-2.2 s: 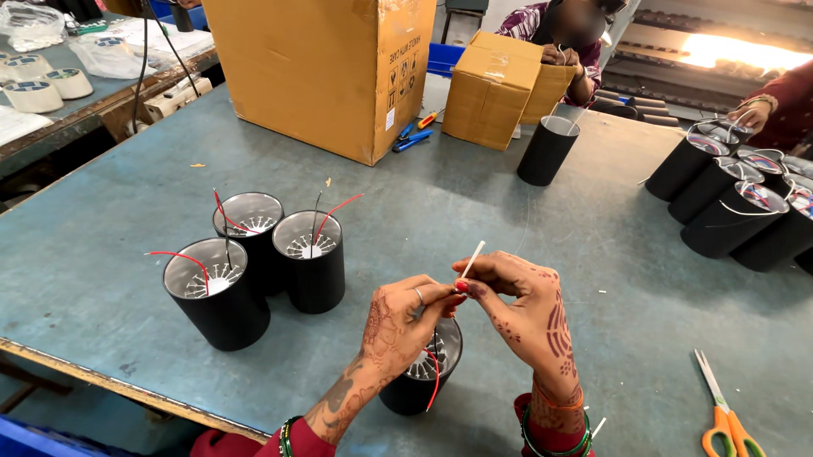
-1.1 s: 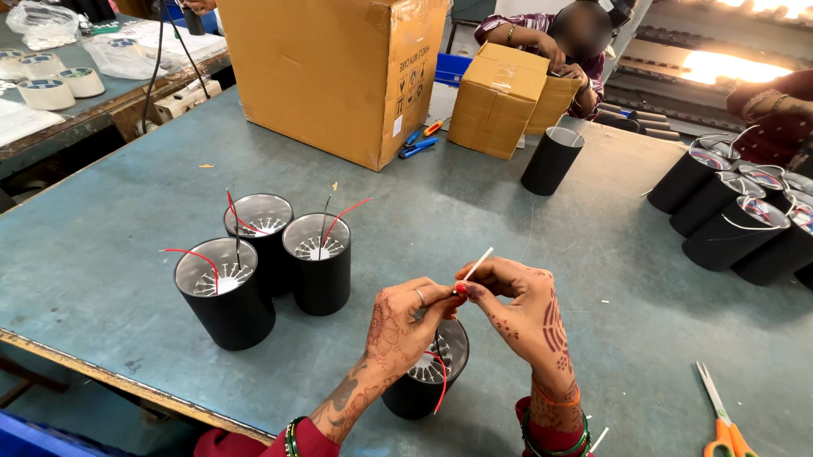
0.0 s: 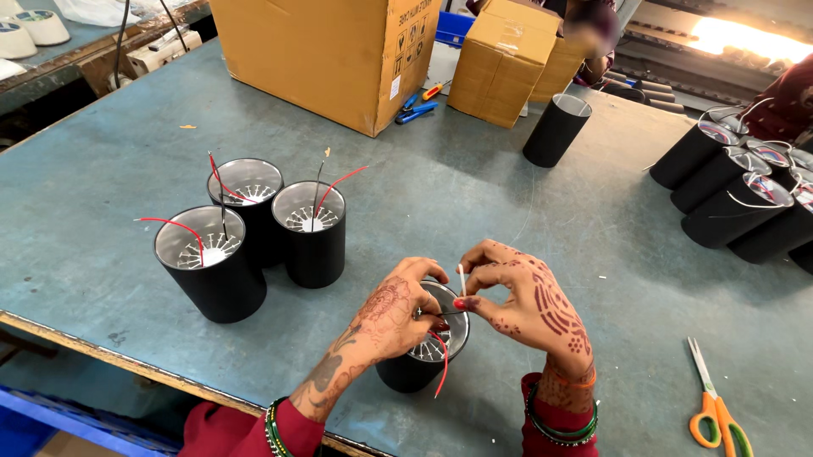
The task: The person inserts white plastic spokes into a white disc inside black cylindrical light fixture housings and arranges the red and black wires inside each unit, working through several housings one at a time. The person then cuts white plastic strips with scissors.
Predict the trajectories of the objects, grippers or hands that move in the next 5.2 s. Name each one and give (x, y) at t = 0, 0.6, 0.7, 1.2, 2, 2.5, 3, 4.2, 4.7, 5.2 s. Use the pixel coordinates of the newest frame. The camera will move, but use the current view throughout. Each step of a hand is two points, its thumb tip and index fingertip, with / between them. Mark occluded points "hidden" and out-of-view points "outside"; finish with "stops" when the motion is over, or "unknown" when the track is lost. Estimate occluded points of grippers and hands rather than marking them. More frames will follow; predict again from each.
black cylindrical housing with red and black wires: (417, 348) (417, 348) (417, 348) (417, 348) (417, 348) (417, 348) (417, 348) (417, 348) (417, 348) (427, 332)
thin white plastic strip: (462, 282) (463, 258) (476, 262) (448, 281) (444, 298) hidden hidden hidden hidden hidden
thin white plastic strip: hidden hidden hidden hidden (575, 390) (575, 390) (575, 390) (572, 346) (498, 267) (516, 275)
left hand: (443, 330)/(440, 322) (447, 322)/(442, 319) (448, 320)/(442, 319) (450, 321)/(444, 315) (433, 316)/(443, 295) (435, 300)/(445, 292) (433, 298)/(443, 290) (443, 298)/(454, 291) (451, 299)/(465, 290) (437, 375)/(457, 369)
right hand: (459, 303)/(471, 296) (459, 283)/(468, 281) (469, 284)/(468, 282) (450, 301)/(451, 295) (454, 319)/(454, 313) (450, 326)/(452, 320) (444, 329)/(445, 321) (575, 362)/(579, 356) (490, 283)/(482, 265) (503, 291)/(498, 276)

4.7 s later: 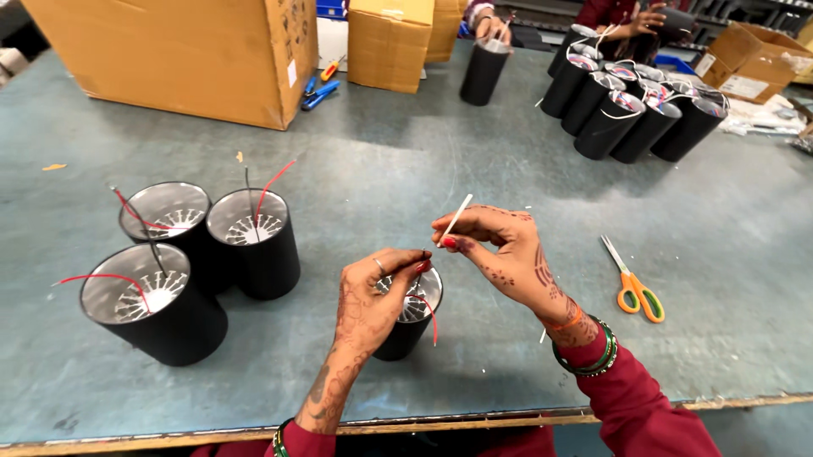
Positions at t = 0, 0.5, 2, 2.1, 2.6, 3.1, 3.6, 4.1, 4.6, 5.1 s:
thin white plastic strip: (453, 221) (469, 223) (426, 243) (421, 246) (384, 268) (373, 293) hidden hidden hidden hidden
thin white plastic strip: (544, 334) (544, 334) (544, 334) (544, 334) (544, 334) (544, 334) (544, 334) (544, 330) (544, 327) (524, 335)
left hand: (418, 263)/(427, 251) (424, 334)/(439, 322) (395, 289)/(399, 266) (382, 284)/(385, 270) (375, 297)/(378, 284) (377, 275)/(383, 260) (372, 270)/(376, 259) (362, 260)/(361, 248) (356, 265)/(349, 234) (475, 365)/(484, 348)
right hand: (449, 238)/(437, 225) (461, 241)/(452, 230) (417, 257)/(413, 250) (415, 258)/(405, 250) (386, 283)/(378, 277) (382, 295)/(377, 286) (390, 301)/(385, 297) (478, 282)/(472, 268) (566, 339)/(546, 322) (494, 368)/(492, 358)

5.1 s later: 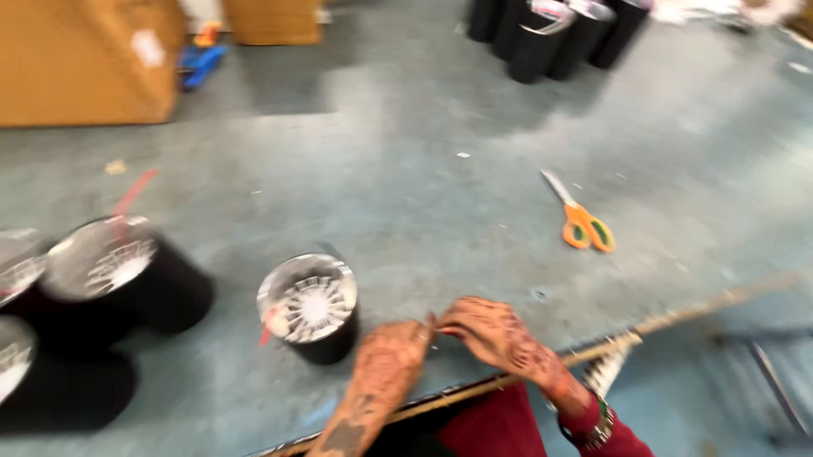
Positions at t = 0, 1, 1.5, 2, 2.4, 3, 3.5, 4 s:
orange and green scissors: (575, 212) (529, 235) (480, 358) (463, 364) (463, 358) (462, 362) (482, 318) (491, 261)
thin white plastic strip: (473, 296) (428, 329) (418, 315) (431, 335) (429, 328) (431, 331) (421, 336) (415, 341)
left hand: (430, 338)/(436, 319) (423, 328)/(427, 323) (412, 326)/(421, 320) (422, 343)/(431, 336) (418, 336)/(429, 331) (422, 339)/(431, 333) (420, 337)/(427, 334) (410, 345)/(417, 338)
right hand: (450, 336)/(445, 327) (555, 261)/(540, 249) (498, 400)/(480, 358) (483, 398)/(483, 385) (483, 394)/(493, 386) (488, 396)/(497, 390) (490, 348)/(498, 345) (532, 267)/(529, 260)

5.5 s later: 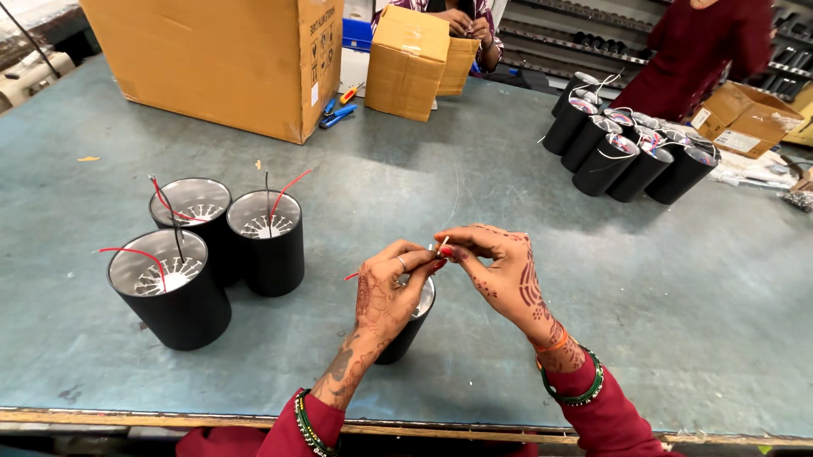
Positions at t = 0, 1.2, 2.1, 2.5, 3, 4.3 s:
thin white plastic strip: (442, 245) (406, 266) hidden hidden hidden hidden
short cut piece of white plastic strip: hidden hidden (423, 211) (388, 250) (397, 244) hidden
left hand: (434, 263)/(436, 254) (396, 269)/(417, 252) (321, 240)/(328, 214) (380, 277)/(385, 268) (387, 267)/(390, 257) (378, 268)/(379, 252)
right hand: (454, 246)/(441, 235) (421, 289)/(422, 281) (427, 213)/(425, 202) (400, 256)/(389, 244) (403, 250)/(399, 243) (390, 273)/(385, 262)

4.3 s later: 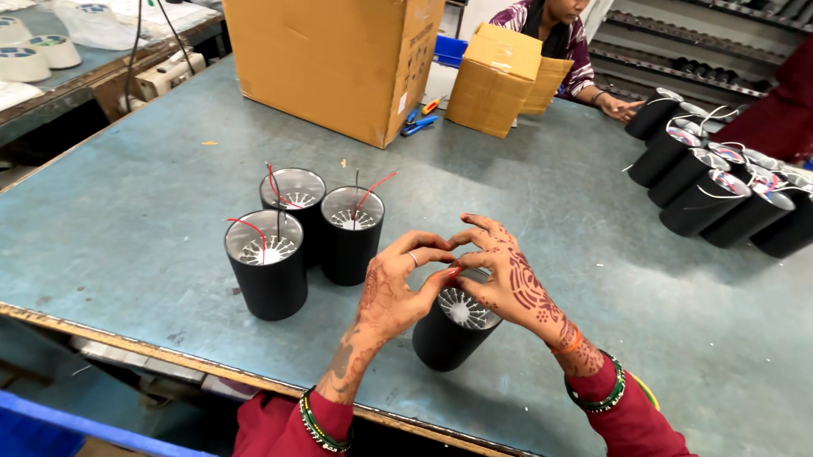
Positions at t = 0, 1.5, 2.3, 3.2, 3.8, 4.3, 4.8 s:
black cylindrical housing with red and black wires: (455, 325) (549, 162) (583, 133) hidden hidden hidden hidden
left hand: (447, 275)/(451, 259) (410, 254)/(413, 257) (465, 338)/(459, 335) (419, 325)/(418, 327) (389, 308)/(387, 308) (384, 311)/(384, 313) outside
right hand: (455, 282)/(452, 270) (526, 214)/(525, 197) (674, 426)/(680, 417) outside outside outside outside

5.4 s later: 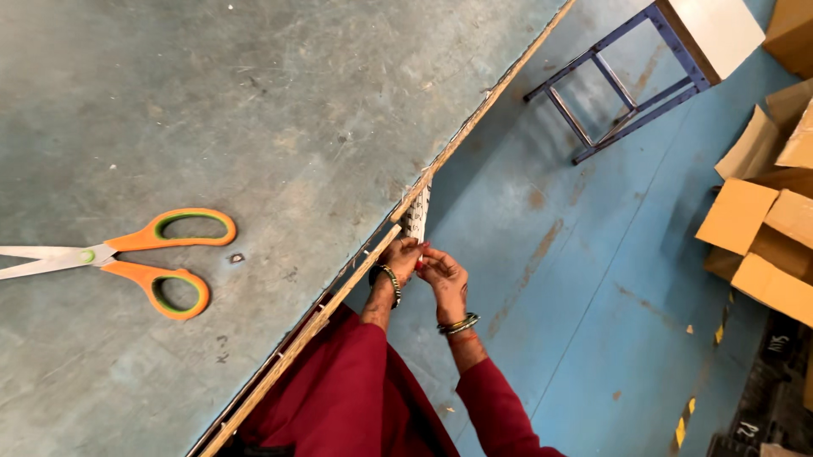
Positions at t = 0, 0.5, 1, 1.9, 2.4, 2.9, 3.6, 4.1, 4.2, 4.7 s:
bunch of long white plastic strips: (420, 216) (405, 217) (404, 214) (423, 213) (421, 224) (420, 221) (419, 216) stops
left hand: (429, 237)/(424, 238) (406, 234)/(408, 238) (399, 236)/(400, 240) (416, 228)/(415, 231) (431, 233)/(429, 231) (430, 241)/(429, 229) (419, 235)/(419, 237) (420, 232)/(422, 232) stops
right hand: (424, 265)/(423, 250) (426, 241)/(424, 238) (403, 228)/(408, 222) (440, 231)/(435, 215) (427, 238)/(423, 217) (425, 237)/(420, 216) (430, 227)/(417, 217) (417, 212)/(413, 216) (417, 214)/(414, 217) (422, 215)/(422, 218)

